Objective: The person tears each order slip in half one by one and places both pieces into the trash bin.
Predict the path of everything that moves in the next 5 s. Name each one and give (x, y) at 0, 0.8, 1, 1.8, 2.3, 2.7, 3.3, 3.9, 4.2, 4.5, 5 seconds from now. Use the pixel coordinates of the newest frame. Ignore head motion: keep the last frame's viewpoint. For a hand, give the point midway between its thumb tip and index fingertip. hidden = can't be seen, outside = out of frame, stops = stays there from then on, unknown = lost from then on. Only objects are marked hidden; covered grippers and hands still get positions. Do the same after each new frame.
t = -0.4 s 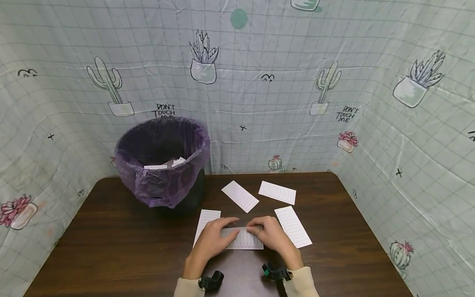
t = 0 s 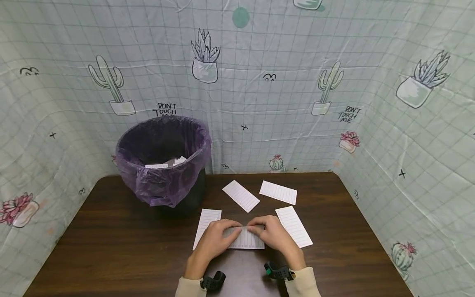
white order slip: (244, 238) (243, 236) (240, 235) (236, 239) (238, 232) (240, 233) (239, 233) (235, 227) (236, 227) (229, 228) (224, 228)
left hand: (243, 226) (243, 226) (240, 225) (235, 227) (234, 223) (233, 223) (232, 222) (228, 221) (226, 220) (225, 219) (221, 218)
right hand: (248, 226) (244, 226) (242, 225) (240, 226) (247, 221) (250, 219) (251, 218) (254, 218) (258, 217) (259, 217) (261, 216)

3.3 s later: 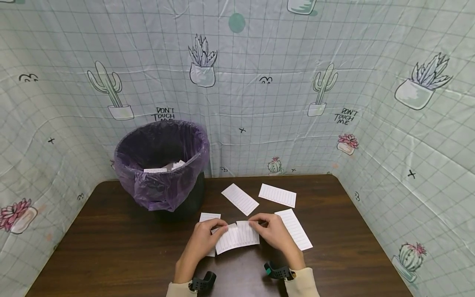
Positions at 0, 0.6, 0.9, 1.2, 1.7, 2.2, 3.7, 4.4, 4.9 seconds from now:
white order slip: (237, 236) (234, 230) (234, 230) (228, 231) (223, 232) (219, 231) (217, 230) (215, 226) (207, 219)
half of a white order slip: hidden hidden hidden (252, 225) (254, 228) (259, 226) (257, 225) (251, 221) (247, 212)
left hand: (230, 225) (227, 224) (225, 223) (224, 222) (220, 221) (216, 221) (215, 222) (215, 217) (207, 211)
right hand: (250, 221) (253, 221) (257, 220) (258, 220) (260, 219) (264, 217) (264, 216) (258, 212) (253, 202)

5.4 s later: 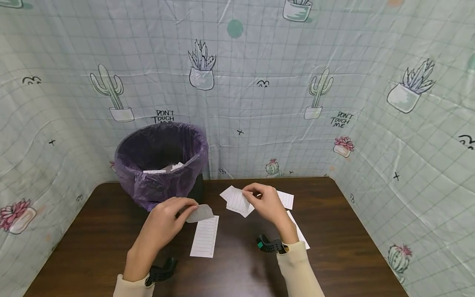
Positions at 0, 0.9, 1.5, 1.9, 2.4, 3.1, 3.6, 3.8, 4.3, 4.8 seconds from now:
white order slip: (200, 214) (176, 182) (154, 153) (147, 148) (144, 153) (147, 153) hidden hidden hidden hidden
half of a white order slip: (238, 200) (214, 179) (197, 163) (184, 156) (176, 151) (182, 147) (182, 147) (182, 147) (179, 147) hidden
left hand: (199, 205) (174, 176) (149, 148) (141, 143) (142, 143) (147, 144) (143, 140) (142, 140) (150, 150) (158, 162)
right hand: (245, 192) (220, 170) (201, 154) (187, 148) (180, 141) (185, 137) stops

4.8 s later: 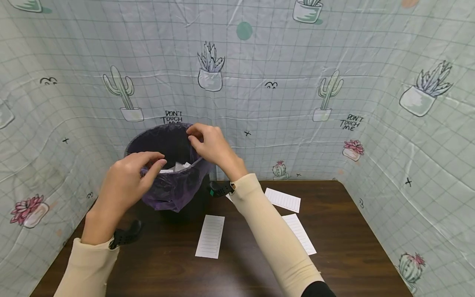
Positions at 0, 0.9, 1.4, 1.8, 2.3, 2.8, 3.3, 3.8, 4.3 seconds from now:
white order slip: (210, 236) (210, 236) (210, 236) (210, 236) (211, 236) (215, 243) (222, 250) (223, 254) (223, 255)
left hand: (167, 161) (201, 199) (210, 222) (210, 236) (209, 244) (212, 240) (216, 242) (218, 245) (219, 247)
right hand: (191, 136) (217, 163) (224, 194) (217, 212) (218, 220) (230, 235) (228, 233) (229, 241) (231, 245)

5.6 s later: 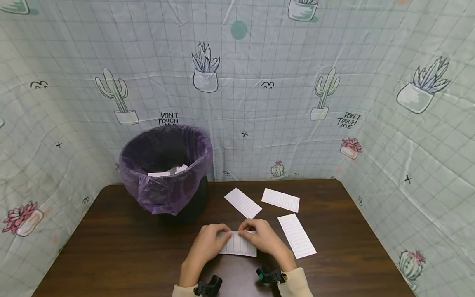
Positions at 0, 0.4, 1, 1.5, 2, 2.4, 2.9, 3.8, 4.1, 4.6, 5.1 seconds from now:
white order slip: (236, 243) (237, 242) (233, 246) (232, 242) (231, 238) (231, 239) (231, 236) (220, 234) (219, 234) (217, 231) (210, 235)
left hand: (234, 231) (237, 229) (234, 230) (232, 229) (224, 227) (223, 228) (221, 228) (216, 225) (216, 226) (214, 224) (209, 223)
right hand: (240, 231) (239, 230) (237, 231) (238, 229) (244, 224) (245, 225) (246, 225) (249, 222) (250, 222) (252, 221) (258, 218)

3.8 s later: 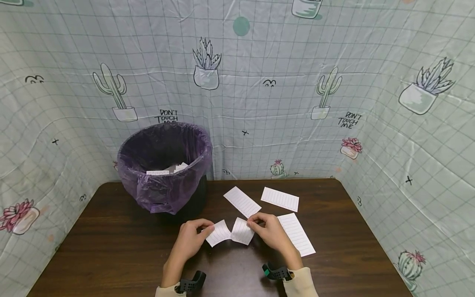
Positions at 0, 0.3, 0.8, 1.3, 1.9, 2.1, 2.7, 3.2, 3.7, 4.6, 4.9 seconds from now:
white order slip: (220, 233) (218, 233) (217, 231) (210, 234) (210, 232) (210, 231) (211, 232) (210, 232) (210, 231) (206, 217) (203, 211)
half of a white order slip: (243, 231) (243, 231) (244, 230) (252, 229) (254, 227) (253, 228) (253, 228) (252, 228) (246, 227) (238, 215) (233, 206)
left hand: (216, 225) (215, 225) (214, 224) (209, 223) (209, 223) (209, 223) (210, 223) (210, 222) (209, 222) (204, 209) (202, 204)
right hand: (249, 222) (250, 221) (252, 220) (258, 217) (261, 216) (261, 216) (260, 217) (258, 217) (252, 216) (243, 204) (240, 196)

